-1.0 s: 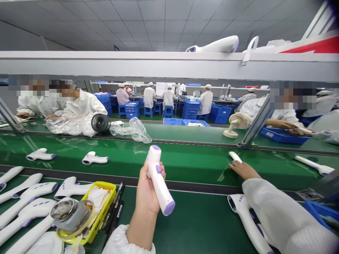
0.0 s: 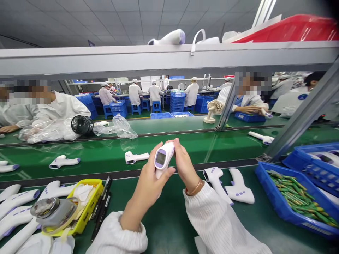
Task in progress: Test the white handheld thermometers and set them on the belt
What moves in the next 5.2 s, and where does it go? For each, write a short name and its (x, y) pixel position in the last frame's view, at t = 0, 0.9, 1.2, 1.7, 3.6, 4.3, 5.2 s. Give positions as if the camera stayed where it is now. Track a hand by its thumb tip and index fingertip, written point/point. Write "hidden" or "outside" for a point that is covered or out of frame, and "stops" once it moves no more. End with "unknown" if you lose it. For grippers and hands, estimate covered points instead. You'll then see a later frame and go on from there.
white and purple thermometer: (164, 157) (165, 158) (163, 158) (162, 159) hidden (145, 171) (129, 156)
white and purple thermometer: (262, 138) (262, 138) (262, 138) (262, 138) (222, 141) (181, 142) (159, 160)
right hand: (176, 136)/(165, 146) (171, 146)/(166, 140) (170, 148)/(165, 141) (167, 155)/(163, 141) (220, 145)/(223, 144) (186, 129)/(187, 121) (165, 145)/(160, 139)

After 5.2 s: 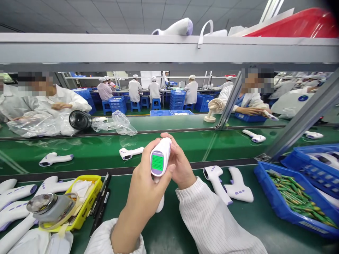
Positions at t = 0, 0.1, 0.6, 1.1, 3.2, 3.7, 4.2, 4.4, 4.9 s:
white and purple thermometer: (160, 158) (162, 159) (164, 161) (164, 160) (138, 153) (147, 154) (141, 157) (130, 152) (130, 152)
white and purple thermometer: (254, 136) (254, 136) (254, 136) (254, 136) (254, 136) (211, 133) (168, 139) (152, 152) (158, 156)
left hand: (171, 165)/(162, 142) (172, 165)/(163, 142) (172, 165)/(164, 142) (171, 162)/(163, 143) (126, 148)/(125, 142) (143, 150)/(139, 144) (142, 155)/(135, 151) (153, 151)/(150, 145) (172, 165)/(154, 137)
right hand: (168, 143)/(163, 136) (170, 144)/(164, 137) (170, 145)/(166, 140) (169, 150)/(163, 139) (210, 150)/(209, 145) (210, 145)/(210, 143) (183, 138)/(181, 140) (171, 133)/(171, 143) (170, 140)/(162, 134)

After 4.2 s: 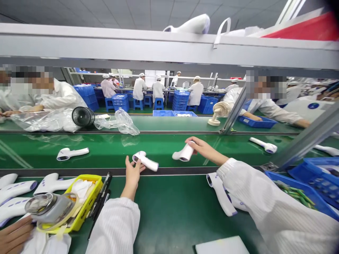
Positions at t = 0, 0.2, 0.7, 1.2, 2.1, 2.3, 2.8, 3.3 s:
white and purple thermometer: (145, 161) (135, 158) stops
white and purple thermometer: (184, 152) (173, 161) (166, 159) (167, 163) (164, 162) stops
left hand: (145, 157)/(137, 152) (157, 155)/(154, 148) (180, 175)/(160, 142) (184, 174)/(174, 146) (182, 173)/(170, 146) (182, 173)/(170, 146) (182, 171)/(168, 146) (180, 171)/(168, 145)
right hand: (188, 142)/(186, 144) (178, 138)/(177, 148) (178, 147)/(170, 139) (180, 150)/(174, 145) (180, 156)/(172, 143) (178, 155)/(171, 144) (178, 162)/(170, 144) (175, 153)/(168, 144)

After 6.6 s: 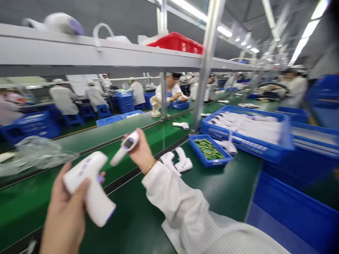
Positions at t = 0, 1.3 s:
white and purple thermometer: (91, 183) (36, 199)
white and purple thermometer: (126, 147) (85, 178)
left hand: (91, 173)/(61, 162) (102, 178)/(88, 158)
right hand: (135, 126)/(131, 133) (97, 156)/(92, 150)

